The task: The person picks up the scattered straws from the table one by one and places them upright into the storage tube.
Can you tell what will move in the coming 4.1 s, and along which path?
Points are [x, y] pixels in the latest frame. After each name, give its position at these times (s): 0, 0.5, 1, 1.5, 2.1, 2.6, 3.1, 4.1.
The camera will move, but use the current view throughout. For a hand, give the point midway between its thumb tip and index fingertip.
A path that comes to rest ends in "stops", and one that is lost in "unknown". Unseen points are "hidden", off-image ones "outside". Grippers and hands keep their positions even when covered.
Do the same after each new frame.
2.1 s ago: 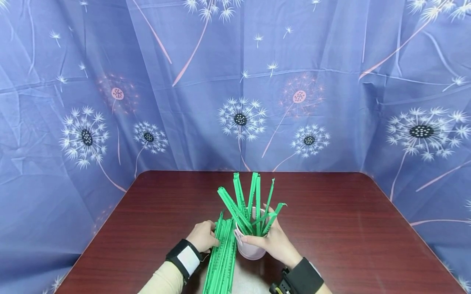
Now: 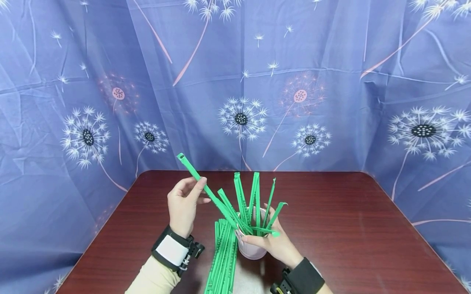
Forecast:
green paper-wrapped straw: [210, 194] [216, 196] [229, 207] [233, 210] stops
green paper-wrapped straw: hidden hidden hidden hidden hidden [215, 253] [213, 249] [218, 202]
left hand: [207, 179] [212, 184] [230, 201] [236, 210] [237, 220] [226, 232] [224, 236] [223, 200]

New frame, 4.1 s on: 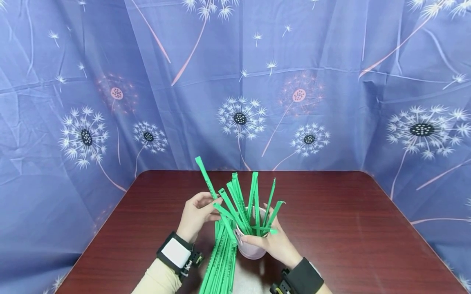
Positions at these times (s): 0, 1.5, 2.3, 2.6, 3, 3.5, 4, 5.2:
green paper-wrapped straw: [217, 202] [245, 206] stops
green paper-wrapped straw: hidden hidden hidden [210, 260] [210, 257] [206, 251] [216, 232] [214, 200]
left hand: [222, 200] [243, 221] [240, 221] [229, 228] [219, 234] [217, 228] [219, 203] [200, 185]

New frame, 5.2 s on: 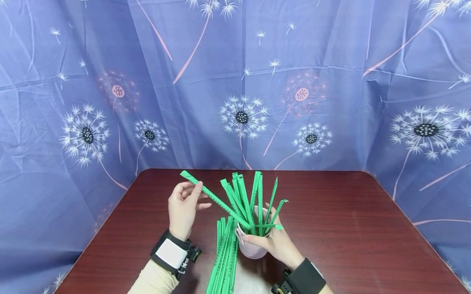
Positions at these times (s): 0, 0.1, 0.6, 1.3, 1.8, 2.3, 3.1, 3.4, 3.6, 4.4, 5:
green paper-wrapped straw: [216, 199] [218, 201] [232, 210] [236, 210] [237, 210] [237, 210] [237, 210] [237, 210] [237, 210] hidden hidden
green paper-wrapped straw: hidden hidden hidden hidden [219, 257] [219, 254] [221, 225] [221, 207] [218, 202] [230, 207] [239, 211]
left hand: [202, 184] [206, 187] [229, 203] [236, 217] [231, 234] [230, 235] [224, 207] [215, 196] [213, 194] [233, 208] [242, 219]

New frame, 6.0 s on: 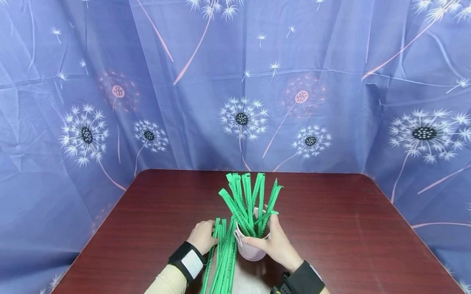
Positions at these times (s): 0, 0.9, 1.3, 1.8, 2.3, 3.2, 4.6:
green paper-wrapped straw: [210, 256] [211, 241] [227, 213] [219, 202] [226, 206] [238, 212] [238, 212]
left hand: [219, 232] [222, 206] [215, 186] [201, 178] [216, 190] [236, 214] [231, 248]

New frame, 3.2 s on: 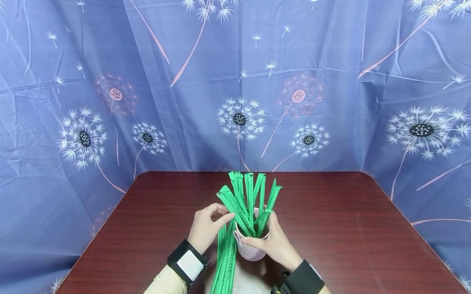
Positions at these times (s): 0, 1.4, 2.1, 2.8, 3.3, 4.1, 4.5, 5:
green paper-wrapped straw: hidden [219, 259] [219, 244] [208, 197] [225, 205] [238, 210] stops
left hand: [235, 214] [231, 248] [228, 221] [207, 189] [228, 202] [241, 220] [230, 217] [225, 236]

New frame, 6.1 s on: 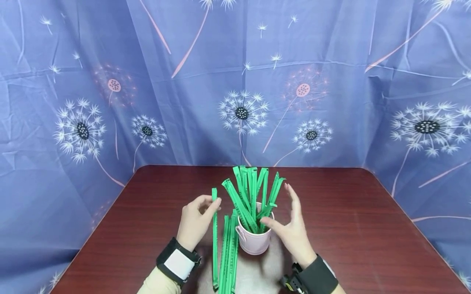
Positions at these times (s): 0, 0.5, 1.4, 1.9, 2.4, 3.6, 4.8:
green paper-wrapped straw: [215, 238] [248, 230] [307, 206] [302, 197] [283, 207] [277, 204] [277, 204]
left hand: [223, 201] [254, 208] [244, 208] [247, 214] [254, 221] [254, 217] [254, 217]
right hand: [278, 200] [258, 217] [323, 196] [317, 190] [291, 198] [243, 259] [242, 293]

